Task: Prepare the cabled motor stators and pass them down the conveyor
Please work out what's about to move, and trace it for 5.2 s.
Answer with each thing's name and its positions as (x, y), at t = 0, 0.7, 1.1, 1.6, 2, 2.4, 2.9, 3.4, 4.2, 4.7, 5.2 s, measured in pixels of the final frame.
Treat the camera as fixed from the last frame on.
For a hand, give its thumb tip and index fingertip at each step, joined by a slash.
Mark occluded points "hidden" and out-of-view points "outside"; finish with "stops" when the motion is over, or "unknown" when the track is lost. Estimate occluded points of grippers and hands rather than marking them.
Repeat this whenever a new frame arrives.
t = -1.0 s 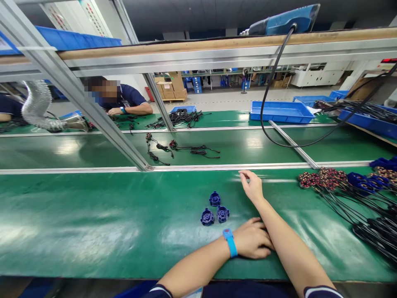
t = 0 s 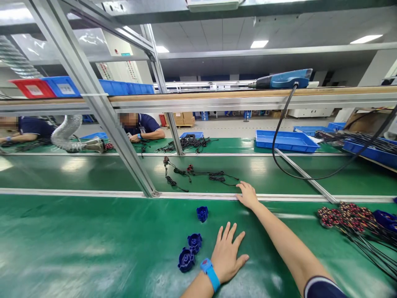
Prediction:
pair of stators with black cables: (212, 175) (212, 175) (215, 173) (237, 176) (265, 191) (288, 205) (308, 202) (314, 216) (309, 225) (305, 231) (305, 231)
pair of stators with black cables: (174, 173) (174, 173) (174, 173) (174, 173) (174, 173) (174, 173) (174, 173) (174, 173) (229, 171) (234, 172) (268, 194)
left hand: (249, 259)/(245, 234) (250, 260)/(245, 234) (251, 264)/(245, 234) (251, 263)/(245, 234) (247, 260)/(244, 234) (246, 223)/(242, 208) (250, 188)/(248, 182) (243, 210)/(242, 205) (229, 182)/(227, 174) (229, 179)/(228, 174) (251, 196)/(255, 194)
right hand: (238, 196)/(237, 188) (230, 188)/(231, 181) (228, 183)/(229, 181) (241, 188)/(242, 184) (272, 207)/(277, 205) (292, 222)/(298, 221) (301, 220)/(305, 219) (311, 231)/(313, 228) (308, 235)/(306, 230) (304, 234)/(302, 228) (308, 218)/(304, 212)

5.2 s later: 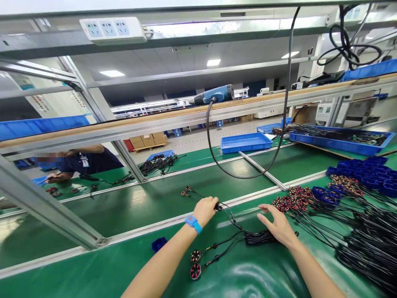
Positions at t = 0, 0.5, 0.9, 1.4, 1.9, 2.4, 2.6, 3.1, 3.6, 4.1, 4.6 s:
pair of stators with black cables: (214, 204) (243, 212) (238, 209) (245, 207) (235, 221) (234, 224) (231, 225) (231, 224) (231, 224) (229, 225) (231, 222)
left hand: (212, 208)/(216, 205) (251, 219)/(253, 212) (210, 202)/(210, 191) (218, 198)/(216, 194) (200, 244)/(196, 238) (215, 264)/(205, 234) (200, 255)/(199, 239) (198, 259)/(197, 258) (198, 260)/(199, 253) (202, 266)/(199, 252) (202, 273)/(198, 253)
right hand: (258, 215)/(258, 209) (251, 221)/(249, 208) (259, 216)/(258, 207) (269, 217)/(266, 210) (267, 231)/(264, 222) (264, 245)/(255, 220) (242, 234)/(240, 225) (211, 240)/(207, 242) (208, 241)/(209, 243) (221, 251)/(214, 232) (266, 228)/(257, 208)

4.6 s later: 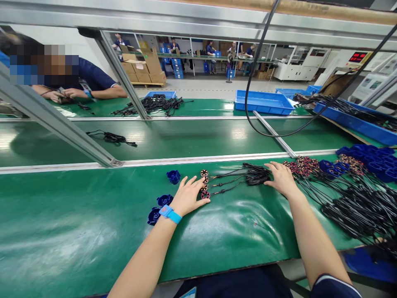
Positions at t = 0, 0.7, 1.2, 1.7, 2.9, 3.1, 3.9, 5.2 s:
blue plastic motor housing: (164, 200) (185, 206) (227, 218) (228, 218) (228, 218) (228, 218) (228, 218) (216, 214)
single stator with black cable: hidden hidden hidden hidden (300, 173) (297, 172) (340, 166) (220, 212)
left hand: (209, 201)/(206, 188) (187, 208)/(187, 198) (228, 224)/(233, 211) (230, 225)/(233, 211) (228, 225)/(233, 211) (229, 224)/(233, 211) (229, 225)/(234, 211) (229, 228)/(224, 206)
right hand: (266, 183)/(264, 166) (303, 165)/(301, 167) (281, 173)/(282, 172) (282, 169)/(282, 171) (298, 176)/(299, 170) (297, 175)/(292, 169) (333, 164)/(337, 161) (229, 216)/(223, 215)

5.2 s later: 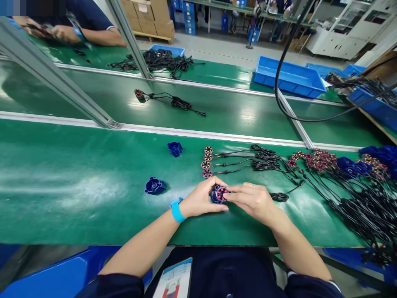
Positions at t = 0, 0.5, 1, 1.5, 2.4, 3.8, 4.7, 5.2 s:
blue plastic motor housing: (217, 195) (222, 191) (221, 195) (220, 195) (219, 191) (215, 188) stops
single stator with black cable: (222, 195) (223, 191) (223, 194) (222, 194) (221, 190) (217, 188) stops
left hand: (229, 211)/(226, 188) (227, 206)/(227, 184) (224, 206)/(228, 187) (224, 209)/(229, 184) (226, 203)/(221, 188) (218, 190)/(214, 188) (214, 191)/(214, 182) (220, 193)/(218, 183)
right hand: (231, 200)/(225, 198) (233, 200)/(228, 184) (220, 208)/(221, 192) (226, 207)/(221, 189) (231, 185)/(230, 188) (223, 196)/(214, 190) (222, 192)/(216, 185) (218, 193)/(216, 185)

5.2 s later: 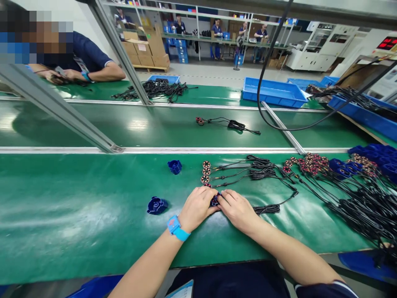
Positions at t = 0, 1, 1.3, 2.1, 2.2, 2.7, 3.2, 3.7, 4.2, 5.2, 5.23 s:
pair of stators with black cables: (228, 123) (228, 123) (228, 123) (228, 123) (228, 123) (244, 120) (244, 122) (225, 139) (233, 148) (239, 153) (239, 153)
left hand: (221, 205)/(218, 196) (217, 202)/(223, 202) (218, 203)/(218, 197) (225, 221)/(216, 196) (227, 213)/(215, 194) (217, 196)/(213, 188) (216, 195)/(213, 186) (214, 193)/(211, 185) (211, 188)/(207, 180) (209, 185)/(205, 173) (209, 185)/(205, 173)
right hand: (219, 205)/(216, 198) (224, 204)/(224, 195) (222, 205)/(224, 195) (226, 178)/(222, 176) (230, 154)/(228, 154) (227, 124)/(228, 119) (229, 131)/(229, 127) (212, 164)/(209, 159) (250, 140)/(243, 137) (212, 167)/(213, 168) (212, 166)/(212, 168)

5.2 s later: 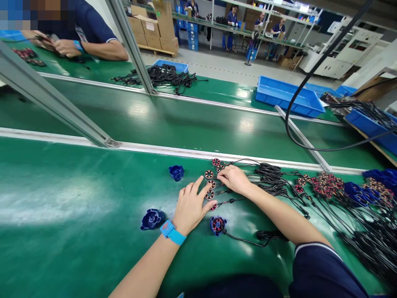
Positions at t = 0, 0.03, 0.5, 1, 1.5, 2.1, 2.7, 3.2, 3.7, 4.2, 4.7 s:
blue plastic motor housing: (218, 225) (218, 225) (218, 225) (218, 225) (218, 226) (220, 223) (228, 223) (231, 223) (219, 223) (219, 224) (217, 220)
single stator with black cable: (218, 225) (218, 225) (218, 225) (218, 225) (219, 225) (221, 222) (231, 224) (233, 224) (221, 222) (220, 224) (218, 219)
left hand: (214, 200)/(211, 184) (214, 200)/(211, 184) (214, 200)/(212, 185) (214, 199)/(211, 185) (222, 241)/(221, 218) (220, 230)/(224, 217) (223, 232)/(231, 227) (224, 228)/(228, 228) (219, 235)/(219, 223) (218, 233)/(219, 222) (216, 228)/(220, 216)
right hand: (219, 176)/(219, 177) (218, 176)/(218, 177) (222, 173)/(220, 172) (219, 180)/(220, 179) (226, 240)/(225, 225) (223, 240)/(222, 226) (226, 237)/(231, 224) (224, 234)/(231, 221) (226, 233)/(223, 221) (224, 229)/(221, 216) (222, 241)/(215, 234)

